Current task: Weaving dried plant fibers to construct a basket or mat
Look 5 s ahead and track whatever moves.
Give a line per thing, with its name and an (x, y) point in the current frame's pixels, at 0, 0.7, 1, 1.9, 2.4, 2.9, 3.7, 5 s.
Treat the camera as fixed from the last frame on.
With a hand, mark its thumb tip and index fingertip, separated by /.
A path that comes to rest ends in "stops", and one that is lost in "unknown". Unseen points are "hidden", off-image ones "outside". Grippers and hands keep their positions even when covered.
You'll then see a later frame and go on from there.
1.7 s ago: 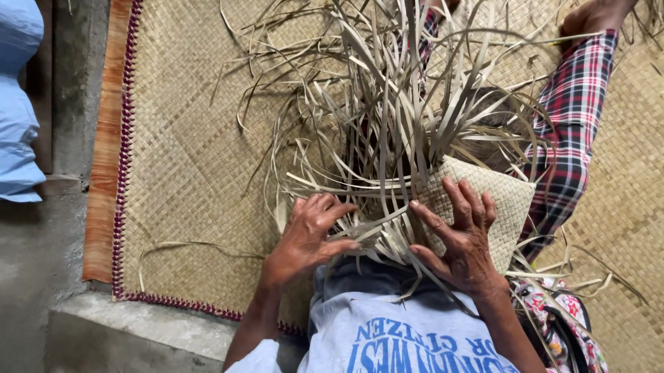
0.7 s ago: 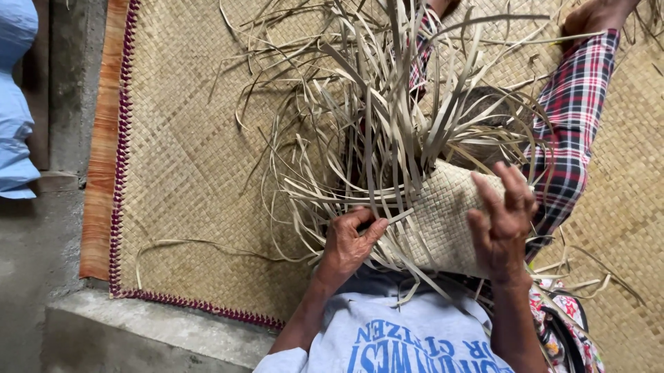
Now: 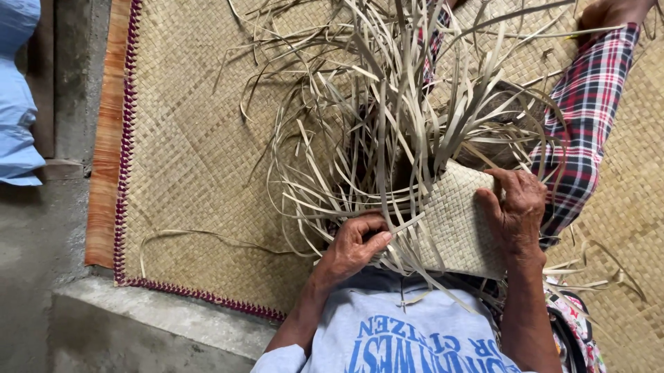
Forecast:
left hand: (390, 237)/(393, 240) (387, 230)/(383, 237) (390, 234)/(384, 239) (387, 238)/(389, 236) (388, 233)/(385, 234) (386, 232)/(386, 231) (390, 224)/(385, 229) (387, 223)/(391, 221)
right hand: (474, 188)/(489, 174) (466, 214)/(467, 214) (393, 224)/(393, 216) (411, 283)/(397, 276) (395, 253)/(400, 250) (398, 249)/(405, 252) (457, 236)/(415, 217) (409, 275)/(403, 269)

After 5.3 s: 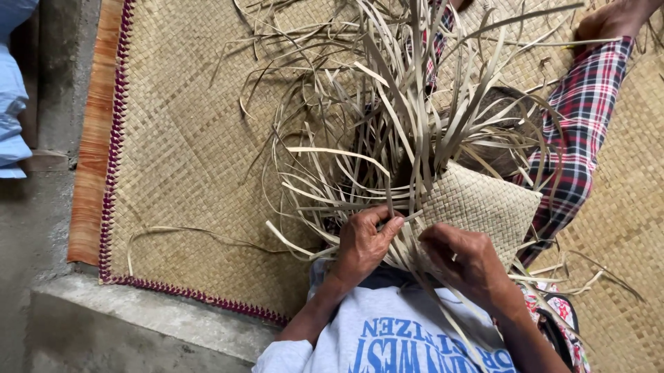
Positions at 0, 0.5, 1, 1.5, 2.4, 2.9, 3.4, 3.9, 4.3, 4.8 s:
partly woven straw basket with loose fiber ends: (467, 211) (467, 211) (468, 211) (469, 222) (472, 221) (471, 219) (473, 214) (480, 221) (475, 221) (474, 218)
left hand: (400, 221)/(396, 222) (398, 219)/(395, 218) (404, 221)/(394, 221) (403, 222)/(399, 218) (414, 231)/(407, 235) (419, 226)/(410, 222) (418, 220)/(406, 210) (424, 228)/(418, 232) (418, 224)/(420, 217) (417, 215)/(413, 214)
right hand: (423, 249)/(422, 247) (421, 239)/(417, 236) (429, 235)/(417, 225) (514, 300)/(494, 256) (405, 215)/(410, 220) (438, 260)/(433, 251) (438, 237)/(448, 245) (422, 219)/(426, 226) (466, 239)/(469, 234) (447, 242)/(440, 242)

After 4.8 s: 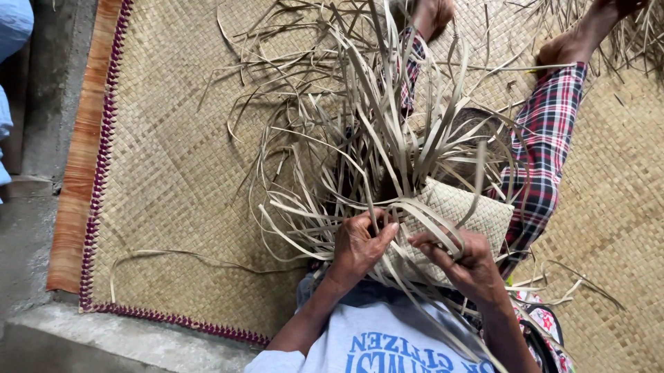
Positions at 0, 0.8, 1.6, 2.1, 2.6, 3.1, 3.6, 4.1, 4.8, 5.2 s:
left hand: (394, 227)/(391, 227) (399, 229)/(381, 215) (398, 227)/(383, 224) (392, 231)/(393, 216) (390, 231)/(394, 221) (392, 216)/(402, 197) (394, 211)/(403, 198) (397, 223)/(381, 201) (398, 216)/(378, 239) (390, 222)/(387, 234)
right hand: (423, 250)/(417, 251) (629, 321)/(629, 321) (416, 240)/(406, 224) (407, 236)/(400, 224) (409, 239)/(398, 223) (410, 232)/(403, 225) (411, 221)/(414, 203) (427, 217)/(412, 221) (422, 236)/(420, 230) (415, 248)/(405, 222)

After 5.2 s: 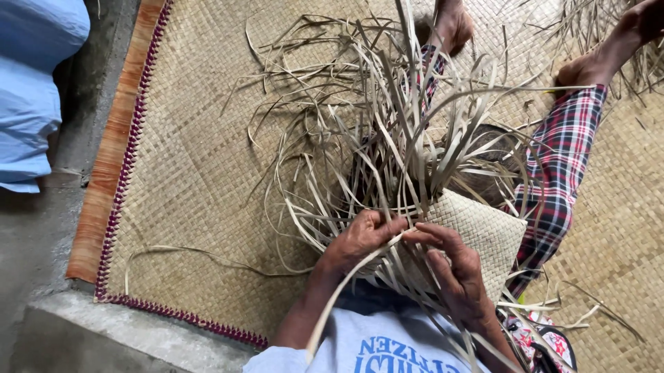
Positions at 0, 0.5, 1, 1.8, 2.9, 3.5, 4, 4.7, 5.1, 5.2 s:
partly woven straw basket with loose fiber ends: (460, 237) (457, 242) (452, 238) (451, 233) (446, 242) (455, 244) (445, 230) stops
left hand: (402, 228)/(398, 239) (375, 261)/(378, 255) (324, 255)/(329, 225) (384, 243)/(372, 236) (378, 249)/(374, 250) (377, 236)/(371, 241) (375, 241)/(370, 249) (374, 245)/(368, 252) (365, 241)/(370, 244) (366, 243)/(371, 246)
right hand: (426, 254)/(418, 227) (412, 247)/(405, 233) (407, 247)/(402, 230) (406, 245)/(400, 230) (428, 214)/(447, 193) (440, 213)/(464, 194) (405, 226)/(403, 217) (372, 235)/(371, 230) (389, 282)/(376, 268) (389, 286)/(377, 269)

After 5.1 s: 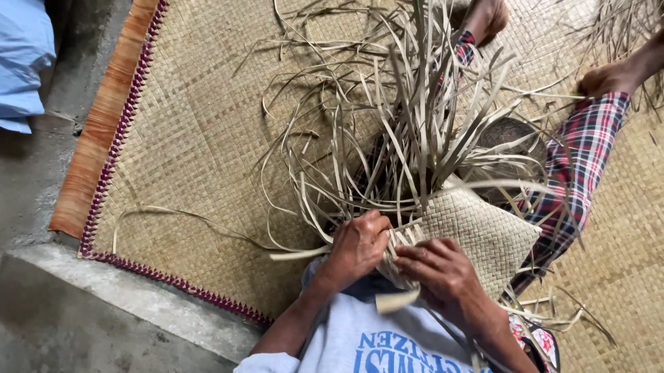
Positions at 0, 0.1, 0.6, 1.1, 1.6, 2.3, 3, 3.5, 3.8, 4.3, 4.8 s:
left hand: (382, 231)/(385, 235) (382, 234)/(386, 237) (391, 229)/(386, 234) (394, 234)/(387, 240) (397, 230)/(395, 233) (395, 231)/(393, 243) (399, 229)/(390, 235) (404, 233)/(403, 230) (398, 239)/(403, 232) (407, 229)/(400, 235) (407, 227)/(396, 221)
right hand: (406, 277)/(393, 261) (404, 280)/(393, 262) (398, 252)/(416, 250) (408, 235)/(397, 231) (416, 214)/(409, 205) (411, 274)/(414, 276) (417, 260)/(411, 257) (441, 219)/(428, 219) (407, 225)/(415, 225) (414, 260)/(408, 248) (428, 257)/(421, 247)

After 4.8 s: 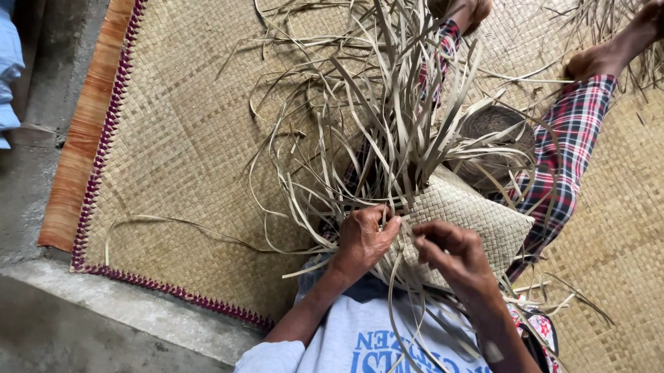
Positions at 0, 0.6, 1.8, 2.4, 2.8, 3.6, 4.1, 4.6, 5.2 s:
left hand: (395, 218)/(384, 213) (404, 219)/(404, 210) (409, 217)/(386, 210) (414, 215)/(389, 168) (420, 211)/(375, 183) (380, 200)/(373, 232) (373, 238)/(376, 236) (300, 257)/(295, 206) (386, 214)/(365, 205)
right hand: (417, 246)/(410, 237) (421, 209)/(418, 204) (429, 229)/(426, 229) (438, 195)/(441, 198) (589, 214)/(555, 211) (418, 224)/(405, 210) (403, 228)/(388, 217) (396, 231)/(390, 214) (390, 247)/(388, 225)

